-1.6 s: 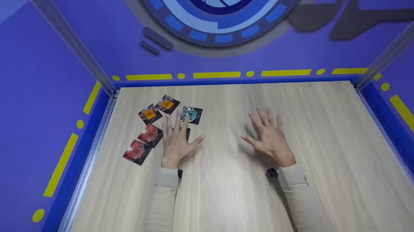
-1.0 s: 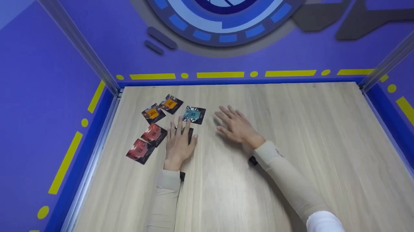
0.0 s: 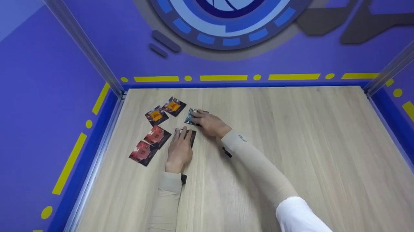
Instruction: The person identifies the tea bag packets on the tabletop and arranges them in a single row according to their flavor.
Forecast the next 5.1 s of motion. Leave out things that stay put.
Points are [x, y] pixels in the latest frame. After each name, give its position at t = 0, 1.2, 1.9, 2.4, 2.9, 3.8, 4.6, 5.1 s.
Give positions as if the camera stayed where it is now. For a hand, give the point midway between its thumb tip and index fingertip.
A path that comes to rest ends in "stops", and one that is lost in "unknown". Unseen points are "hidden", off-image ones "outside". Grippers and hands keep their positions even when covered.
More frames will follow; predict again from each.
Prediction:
teal tea bag packet: [197, 117] [204, 120] [220, 122] [238, 123] [252, 126] [279, 134] [300, 143] [304, 144]
right hand: [199, 124] [204, 127] [220, 127] [238, 128] [253, 130] [280, 139] [301, 147] [304, 148]

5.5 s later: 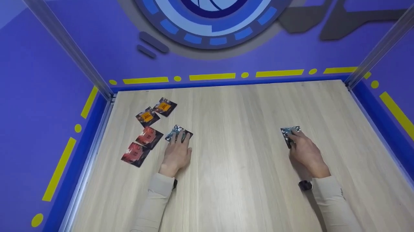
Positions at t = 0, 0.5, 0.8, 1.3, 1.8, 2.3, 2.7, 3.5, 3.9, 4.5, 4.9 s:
teal tea bag packet: [179, 136] [190, 135] [200, 134] [218, 132] [235, 133] [249, 135] [259, 136] [273, 139] stops
left hand: [192, 143] [203, 143] [211, 143] [229, 143] [246, 146] [259, 148] [269, 149] [284, 152] [284, 152] [271, 139] [240, 119]

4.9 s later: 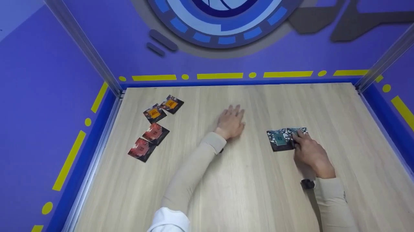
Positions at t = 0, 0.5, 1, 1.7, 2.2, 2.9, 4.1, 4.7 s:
orange tea bag packet: [171, 104] [171, 104] [172, 105] [172, 105] [176, 105] [186, 106] [214, 107] [228, 113]
left hand: [246, 118] [212, 105] [186, 107] [186, 109] [190, 110] [200, 113] [226, 116] [240, 125]

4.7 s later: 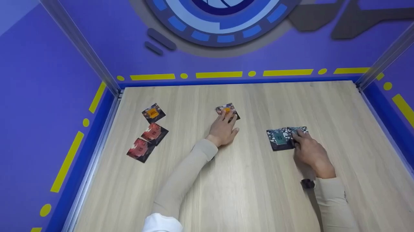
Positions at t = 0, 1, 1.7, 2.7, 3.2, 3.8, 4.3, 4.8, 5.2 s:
orange tea bag packet: [227, 113] hidden [259, 141] stops

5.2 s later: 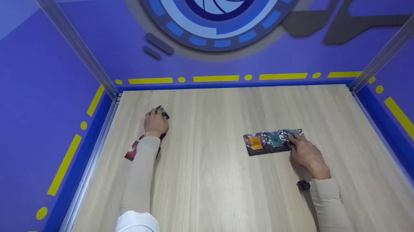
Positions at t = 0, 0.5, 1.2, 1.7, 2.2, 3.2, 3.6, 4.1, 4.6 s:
orange tea bag packet: [158, 115] [168, 117] [183, 120] [194, 124] [209, 129] [229, 142] [233, 144] [235, 146] [236, 146]
left hand: [166, 115] [176, 116] [192, 121] [203, 125] [218, 131] [238, 144] [242, 146] stops

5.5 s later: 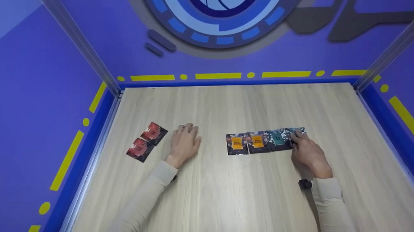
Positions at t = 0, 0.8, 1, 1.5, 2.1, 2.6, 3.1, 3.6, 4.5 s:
red tea bag packet: [154, 133] [154, 133] [154, 133] [154, 133] [155, 133] [158, 134] [166, 135] [174, 135] [190, 138]
left hand: [201, 134] [163, 132] [162, 132] [163, 133] [164, 134] [167, 135] [175, 137] [182, 138] [198, 142]

